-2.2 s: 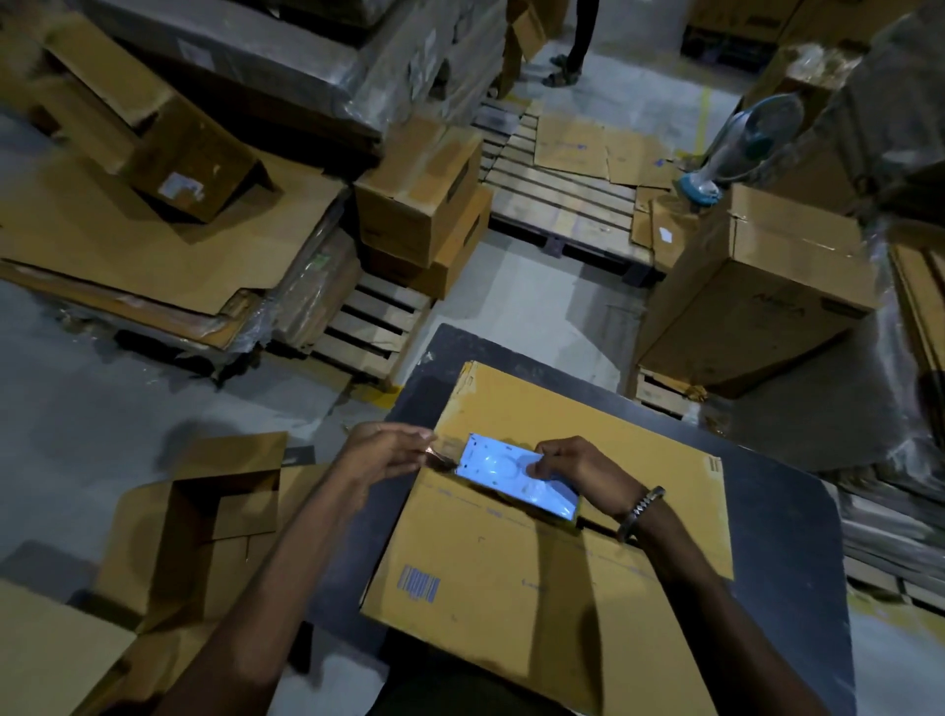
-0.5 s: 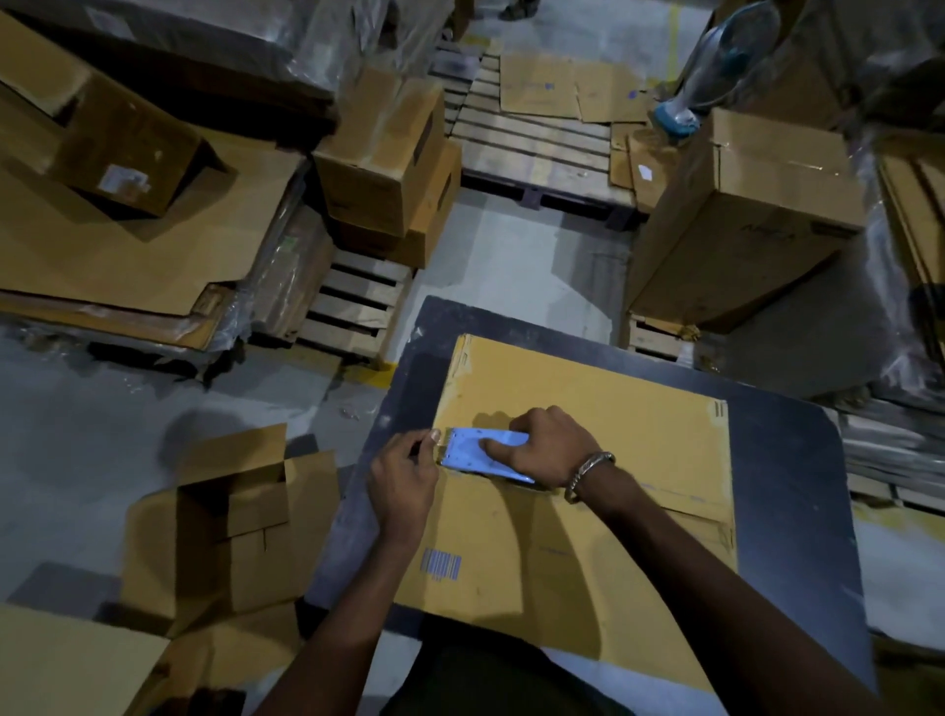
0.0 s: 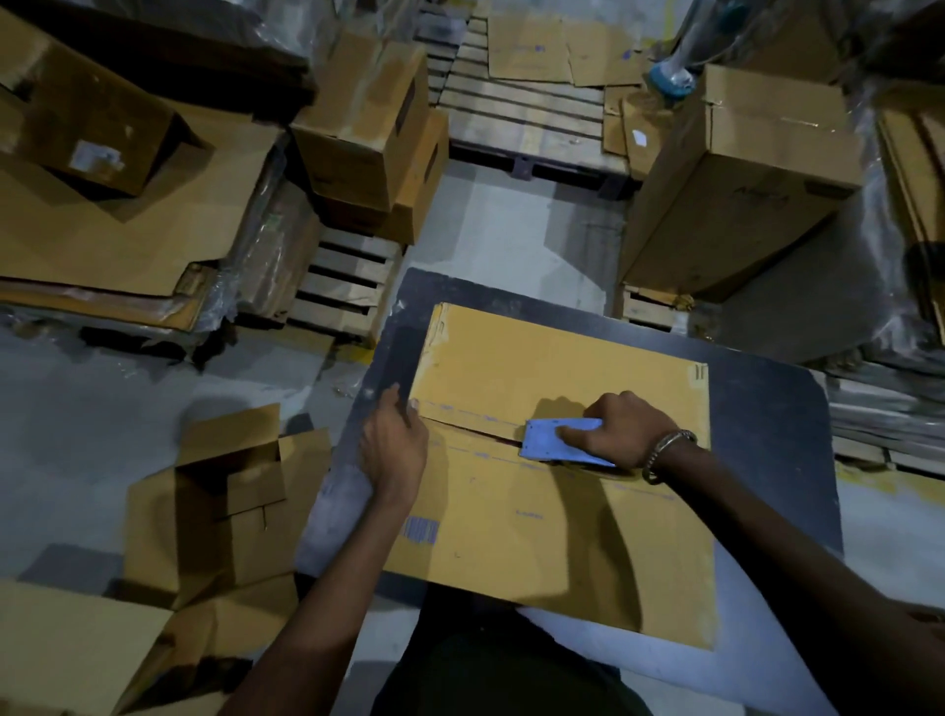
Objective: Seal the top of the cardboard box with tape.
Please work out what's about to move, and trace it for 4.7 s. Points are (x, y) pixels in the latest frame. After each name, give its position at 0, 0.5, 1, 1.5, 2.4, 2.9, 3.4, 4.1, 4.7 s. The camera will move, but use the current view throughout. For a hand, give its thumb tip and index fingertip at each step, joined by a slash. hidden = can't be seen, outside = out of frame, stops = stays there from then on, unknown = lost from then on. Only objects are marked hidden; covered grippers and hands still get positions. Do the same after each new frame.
brown cardboard box with barcode: (554, 455) (572, 467) (569, 468) (576, 469) (574, 468) (565, 445) stops
blue tape dispenser with tape roll: (569, 443) (573, 451) (667, 473) (687, 480) (753, 494) (751, 498) (769, 521) (747, 524) (771, 519)
left hand: (410, 400)/(397, 388) (461, 399)/(408, 380) (461, 398)/(410, 378) (556, 450)/(513, 412) (660, 520)/(619, 462) (706, 535)/(675, 457) (698, 530)/(677, 456) (699, 525)/(677, 455) (704, 520)/(679, 457)
right hand: (556, 427)/(611, 442) (572, 436)/(615, 450) (673, 460)/(725, 481) (680, 462)/(726, 479) (770, 486)/(801, 500) (759, 486)/(804, 507) (775, 507)/(828, 535) (746, 495)/(770, 529) (755, 532)/(768, 536)

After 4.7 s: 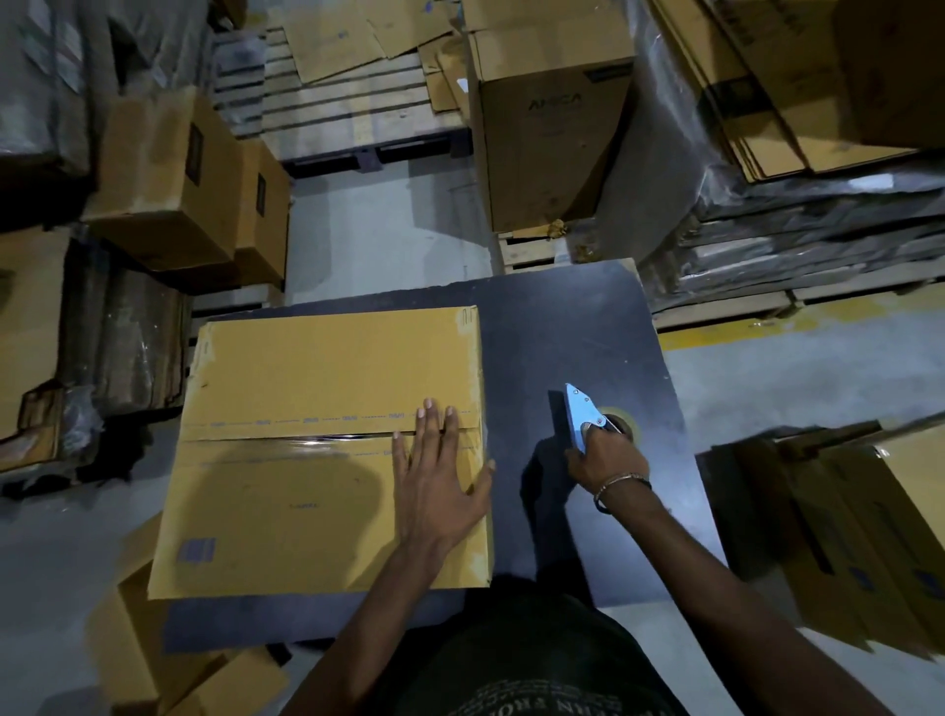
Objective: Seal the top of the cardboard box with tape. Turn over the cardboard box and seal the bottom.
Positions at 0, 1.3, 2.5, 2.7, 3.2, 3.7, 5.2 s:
brown cardboard box with barcode: (331, 441) (331, 441) (330, 442) (330, 441) (330, 441) (318, 445) (339, 468)
blue tape dispenser with tape roll: (594, 424) (596, 429) (596, 429) (596, 429) (596, 429) (596, 429) (582, 405)
left hand: (483, 461)/(444, 410) (424, 471)/(402, 428) (222, 439)/(179, 420) (219, 428)/(171, 412) (196, 429)/(181, 413) (240, 463)/(242, 426) (457, 355)/(425, 315)
right hand: (571, 444)/(591, 442) (471, 412)/(486, 401) (397, 432)/(439, 397) (396, 431)/(439, 398) (393, 429)/(438, 397) (393, 420)/(460, 390) (572, 392)/(590, 421)

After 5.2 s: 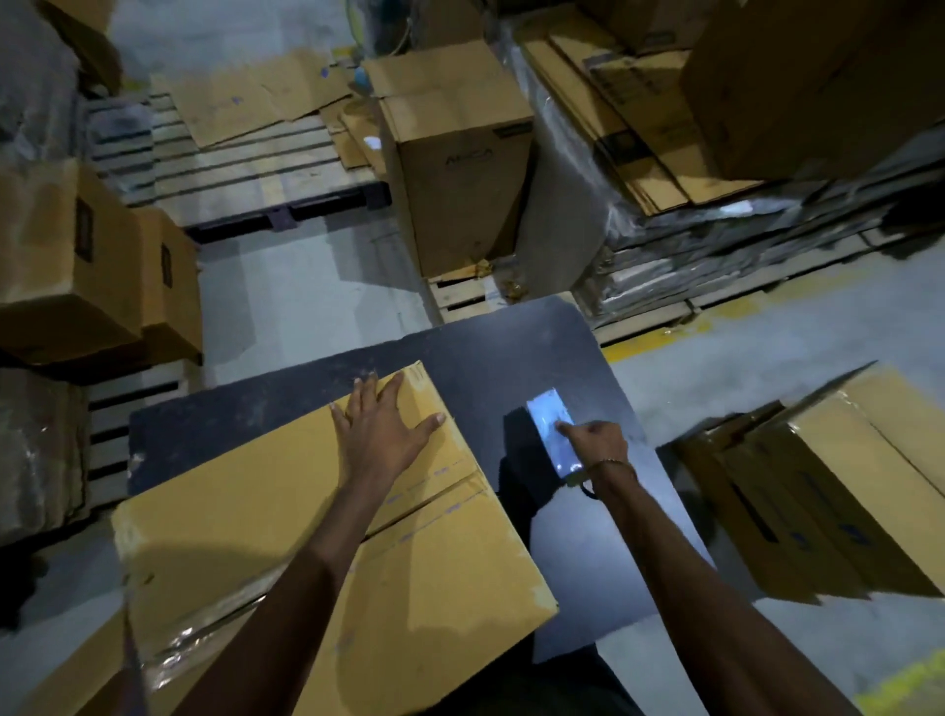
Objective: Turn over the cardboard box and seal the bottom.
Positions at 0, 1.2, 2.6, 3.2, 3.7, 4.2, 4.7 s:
brown cardboard box with barcode: (337, 554) (333, 545) (333, 545) (333, 545) (333, 545) (325, 559) (322, 573)
blue tape dispenser with tape roll: (560, 435) (460, 420) (445, 402) (442, 400) (479, 470) (489, 484) (504, 517)
left hand: (438, 409)/(397, 373) (426, 348)/(421, 361) (419, 363)/(415, 348) (423, 361)/(417, 366) (423, 356)/(414, 354) (451, 373)/(433, 345) (486, 394)/(452, 360)
right hand: (550, 424)/(570, 449) (466, 394)/(491, 432) (442, 367)/(458, 403) (433, 370)/(464, 401) (479, 438)/(500, 481) (489, 453)/(509, 486) (504, 485)/(525, 527)

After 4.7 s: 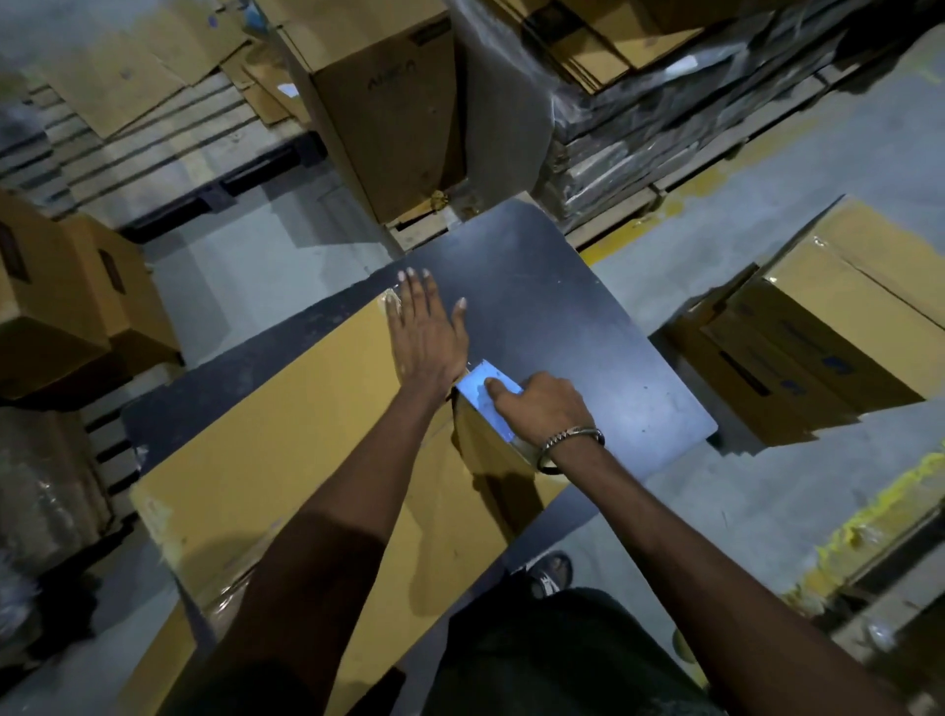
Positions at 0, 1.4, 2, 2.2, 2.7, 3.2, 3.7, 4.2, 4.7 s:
brown cardboard box with barcode: (340, 495) (346, 509) (361, 503) stops
blue tape dispenser with tape roll: (499, 407) (574, 495) (604, 532) (595, 530) (584, 537) (617, 405) (621, 425) stops
left hand: (458, 302)/(418, 278) (554, 373)/(502, 339) (544, 392)/(507, 357) (544, 393)/(506, 359) (545, 393)/(510, 358) (567, 479)/(515, 423) (567, 488)/(520, 438) (551, 508)/(503, 439) (554, 509)/(485, 438)
right hand: (492, 378)/(521, 412) (585, 481)/(615, 527) (622, 523)/(655, 570) (615, 519)/(637, 562) (602, 524)/(623, 564) (608, 426)/(627, 425) (617, 445)/(607, 438) (567, 438)/(527, 443) (526, 424)/(504, 447)

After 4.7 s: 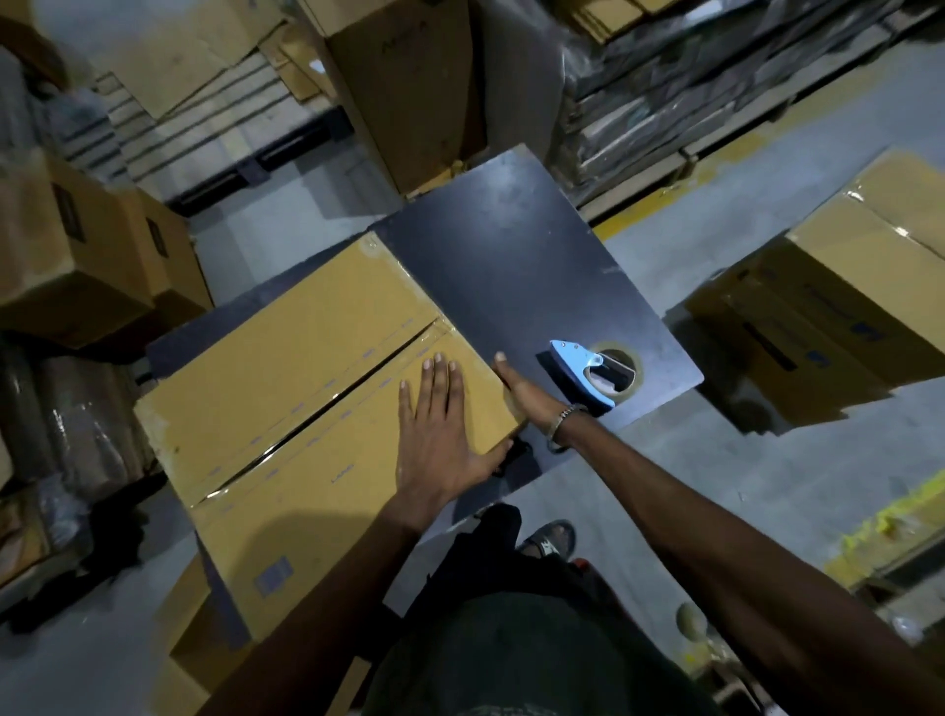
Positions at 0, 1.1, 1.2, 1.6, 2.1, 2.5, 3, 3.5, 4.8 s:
brown cardboard box with barcode: (325, 416) (317, 412) (313, 413) (311, 411) (321, 412) (327, 414) (318, 410) (340, 319) (349, 330)
blue tape dispenser with tape roll: (596, 372) (596, 372) (596, 372) (596, 372) (596, 372) (596, 372) (596, 372) (596, 372) (496, 280)
left hand: (509, 433)/(447, 365) (402, 358)/(367, 326) (402, 359)/(367, 328) (402, 358)/(366, 327) (403, 356)/(365, 325) (403, 356)/(365, 321) (404, 353)/(364, 324) (423, 273)/(395, 248) (441, 292)/(462, 304)
right hand: (483, 349)/(474, 381) (407, 269)/(438, 269) (391, 283)/(411, 265) (367, 246)/(391, 227) (346, 233)/(380, 209) (331, 228)/(363, 252) (434, 337)/(450, 324) (447, 235)/(485, 238) (498, 287)/(534, 318)

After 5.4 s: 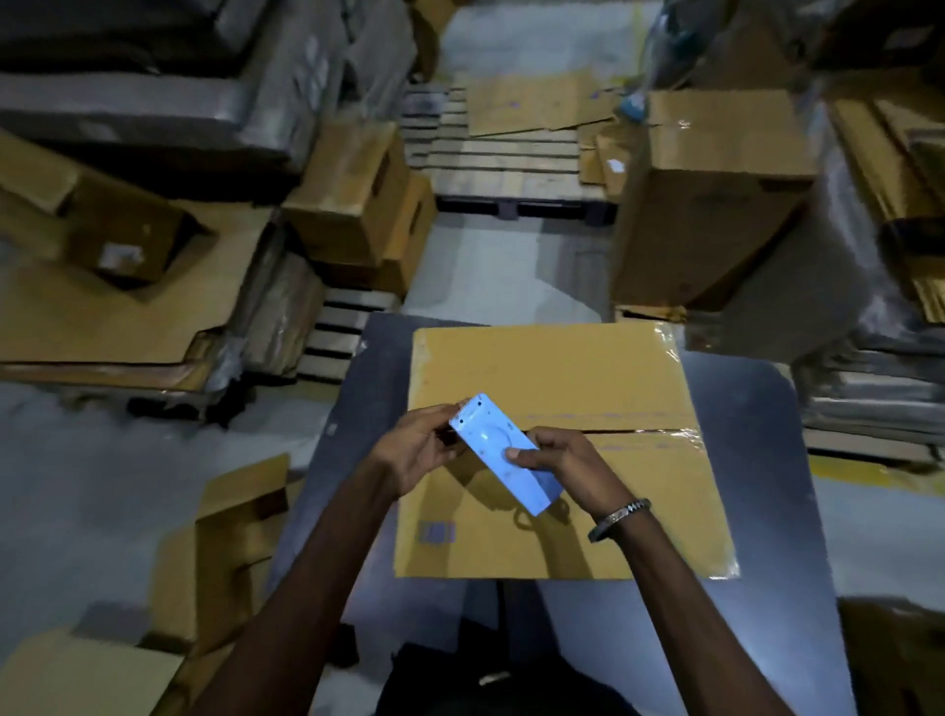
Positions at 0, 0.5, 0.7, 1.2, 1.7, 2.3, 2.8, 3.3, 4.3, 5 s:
brown cardboard box with barcode: (558, 440) (558, 440) (558, 440) (558, 440) (558, 440) (558, 440) (542, 438) (540, 438) (535, 445) (532, 448)
blue tape dispenser with tape roll: (505, 455) (449, 431) (426, 415) (412, 375) (417, 378) (411, 421) (402, 465) (401, 489) (394, 584) (389, 650)
left hand: (464, 408)/(477, 415) (412, 397)/(427, 396) (396, 379)/(410, 376) (418, 313)/(422, 316) (432, 318)/(431, 326) (438, 325)/(435, 327) (459, 315)/(455, 331) (466, 352)/(459, 318) (467, 435)/(461, 389) (464, 468)/(457, 419)
right hand: (506, 447)/(531, 470) (430, 412)/(446, 438) (412, 400)/(414, 420) (402, 340)/(412, 379) (415, 345)/(421, 378) (409, 392)/(413, 428) (405, 430)/(402, 471) (402, 454)/(401, 500) (390, 562)/(394, 610) (389, 640)/(388, 691)

